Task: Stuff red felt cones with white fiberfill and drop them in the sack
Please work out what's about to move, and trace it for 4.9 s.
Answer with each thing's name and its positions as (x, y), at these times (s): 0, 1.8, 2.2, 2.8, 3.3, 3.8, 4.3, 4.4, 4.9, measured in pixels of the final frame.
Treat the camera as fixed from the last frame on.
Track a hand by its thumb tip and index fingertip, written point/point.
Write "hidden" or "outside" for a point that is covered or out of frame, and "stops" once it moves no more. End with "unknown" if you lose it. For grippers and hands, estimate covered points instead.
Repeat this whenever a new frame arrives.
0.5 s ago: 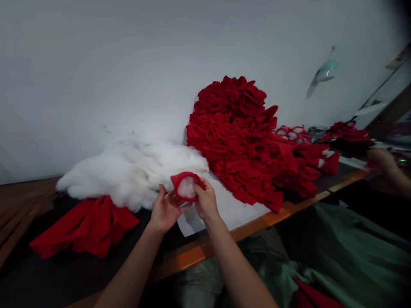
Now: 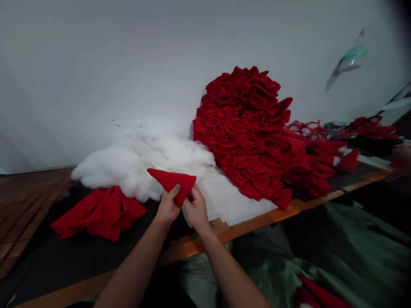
red felt cone: hidden hidden hidden hidden (130, 208) (147, 211) (161, 209) (154, 218) (140, 236)
left hand: (179, 182)/(177, 177) outside outside (137, 287)/(142, 274) (131, 217)/(131, 215) (143, 214)/(151, 210) (162, 225)/(157, 208) (146, 230)/(149, 221) (127, 259)/(132, 243)

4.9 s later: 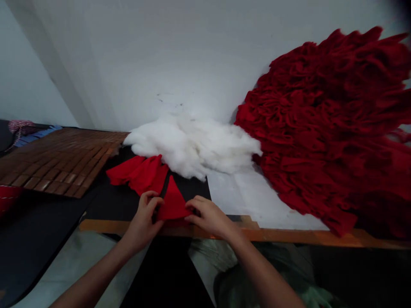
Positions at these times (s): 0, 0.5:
left hand: (160, 217)/(165, 206) (184, 183)/(196, 168)
right hand: (190, 213)/(185, 209) (191, 170)/(187, 165)

